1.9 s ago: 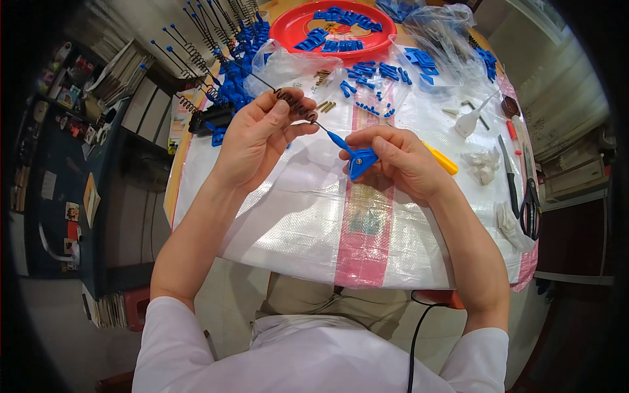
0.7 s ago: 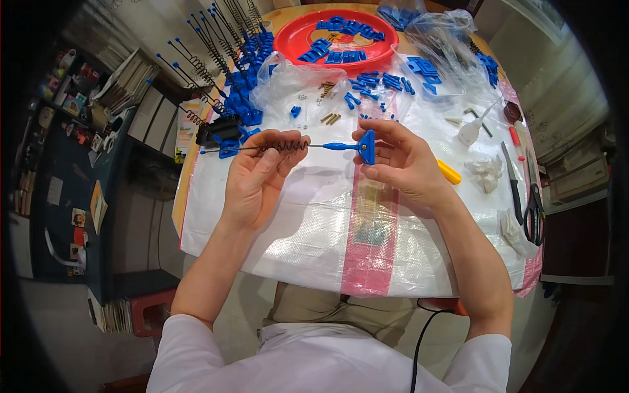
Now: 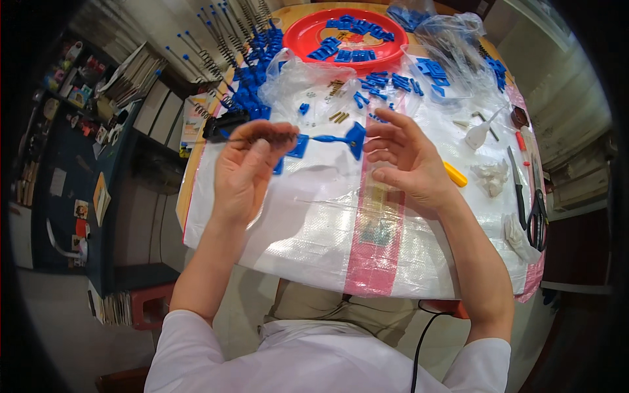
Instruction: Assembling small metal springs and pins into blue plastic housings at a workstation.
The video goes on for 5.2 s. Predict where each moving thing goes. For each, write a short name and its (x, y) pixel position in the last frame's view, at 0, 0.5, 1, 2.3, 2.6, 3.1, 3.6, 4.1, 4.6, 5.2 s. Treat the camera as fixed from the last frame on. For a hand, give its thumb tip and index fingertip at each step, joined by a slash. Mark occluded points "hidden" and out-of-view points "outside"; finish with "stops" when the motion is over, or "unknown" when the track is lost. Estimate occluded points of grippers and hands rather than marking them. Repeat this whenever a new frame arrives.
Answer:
black coiled spring rod with blue base: (293, 139) (192, 125) (232, 83) (222, 127) (222, 127) (210, 119) stops
blue rectangular plastic base plate: (298, 147) (298, 147) (298, 147) (298, 147) (298, 147) (298, 147) (298, 147) (298, 147) (275, 165) (371, 141)
left hand: (264, 143)/(272, 122) (175, 117)/(182, 101) (238, 83)/(241, 68) (231, 139)/(230, 119) (241, 164)/(236, 143) (232, 168)/(227, 153) (235, 165)/(228, 150) (271, 166)/(262, 146) (275, 165)/(271, 143) (374, 148)/(374, 127)
right hand: (375, 173)/(375, 115) (382, 160)/(382, 113) (381, 156)/(381, 115) (382, 155)/(382, 115) (382, 155)/(381, 116) (382, 156)/(381, 116) (383, 155)/(381, 115) (398, 132)/(399, 107) (443, 106)/(444, 94) (417, 124)/(418, 123)

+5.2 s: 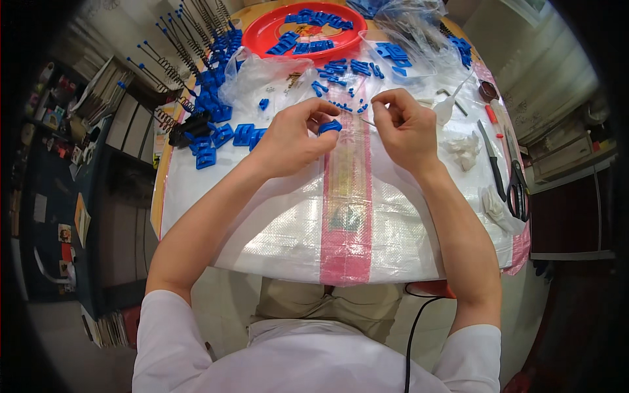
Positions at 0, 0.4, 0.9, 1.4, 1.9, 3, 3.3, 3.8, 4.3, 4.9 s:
blue rectangular plastic base plate: (329, 128) (329, 130) (336, 169) (321, 141) (328, 142) (319, 147) stops
slim blue plastic stem: hidden hidden hidden hidden hidden hidden (369, 82) (367, 110) (360, 120) (355, 124)
left hand: (335, 135)/(334, 115) (338, 140)/(339, 119) (349, 185)/(354, 170) (334, 147)/(342, 130) (341, 149)/(347, 137) (341, 154)/(347, 144) (319, 124)/(319, 112) (264, 102)/(260, 99) (268, 95)/(265, 88) (328, 130)/(335, 120)
right hand: (377, 106)/(378, 105) (355, 134)/(359, 132) (368, 115)/(381, 122) (393, 113)/(398, 113) (375, 120)/(388, 126) (373, 77)/(375, 76) (375, 87)/(382, 85) (377, 121)/(376, 112) (367, 127)/(368, 119) (362, 134)/(365, 123)

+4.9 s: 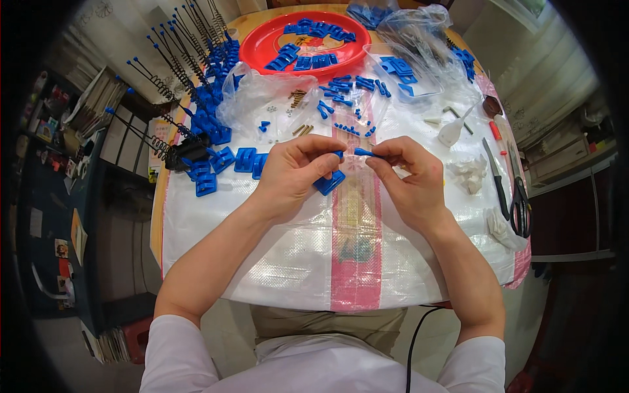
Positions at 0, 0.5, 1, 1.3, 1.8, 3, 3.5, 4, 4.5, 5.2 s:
slim blue plastic stem: (365, 152) (360, 161) (360, 165) (360, 165) (358, 167) (359, 169) stops
small blue plastic cone cap: (339, 154) (338, 159) (339, 162) (339, 163) (339, 165) (341, 170) (341, 166) (344, 169) stops
left hand: (337, 159)/(343, 147) (343, 166)/(346, 149) (343, 171)/(348, 155) (342, 172)/(347, 158) (342, 174)/(348, 161) (344, 177)/(351, 165) (346, 171)/(347, 159) (347, 176)/(348, 165) (346, 174)/(351, 162) (348, 179)/(350, 163)
right hand: (372, 162)/(375, 151) (369, 170)/(372, 158) (369, 172)/(370, 162) (368, 173)/(370, 162) (369, 175)/(369, 166) (368, 174)/(367, 164) (369, 174)/(369, 166) (369, 176)/(369, 167) (369, 178)/(369, 168) (363, 180)/(364, 168)

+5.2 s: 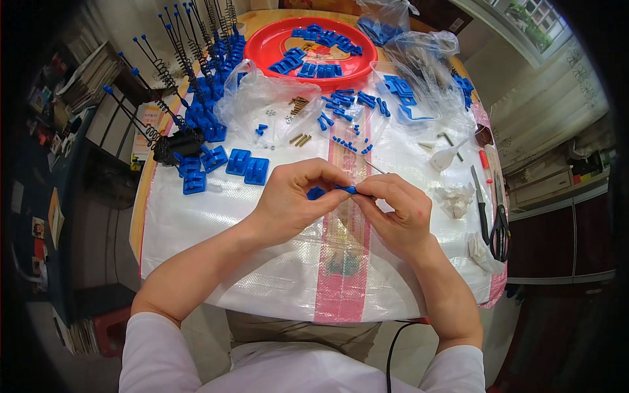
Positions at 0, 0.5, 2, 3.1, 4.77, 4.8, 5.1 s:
left hand: (342, 195)/(346, 179) (343, 192)/(347, 179) (341, 186)/(348, 175) (343, 188)/(349, 177) (342, 194)/(345, 176) (342, 195)/(345, 176) (343, 193)/(340, 161)

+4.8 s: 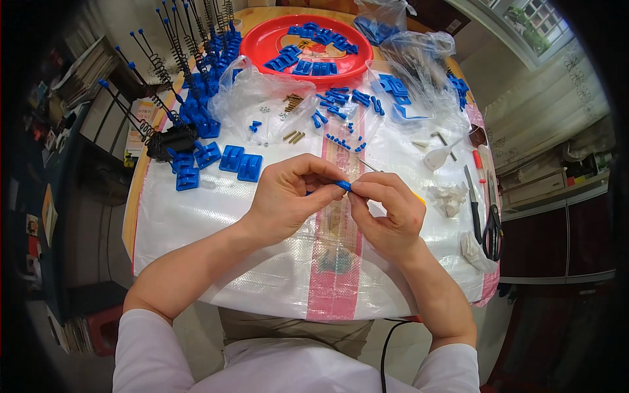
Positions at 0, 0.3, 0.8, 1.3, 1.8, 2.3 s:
left hand: (336, 192)/(339, 173) (337, 191)/(335, 159) (337, 194)/(340, 154) (336, 194)/(344, 172) (336, 192)/(345, 180) (330, 177)/(334, 165)
right hand: (352, 195)/(356, 187) (353, 196)/(357, 186) (352, 197)/(356, 187) (349, 194)/(354, 184) (349, 195)/(353, 183) (349, 192)/(364, 151)

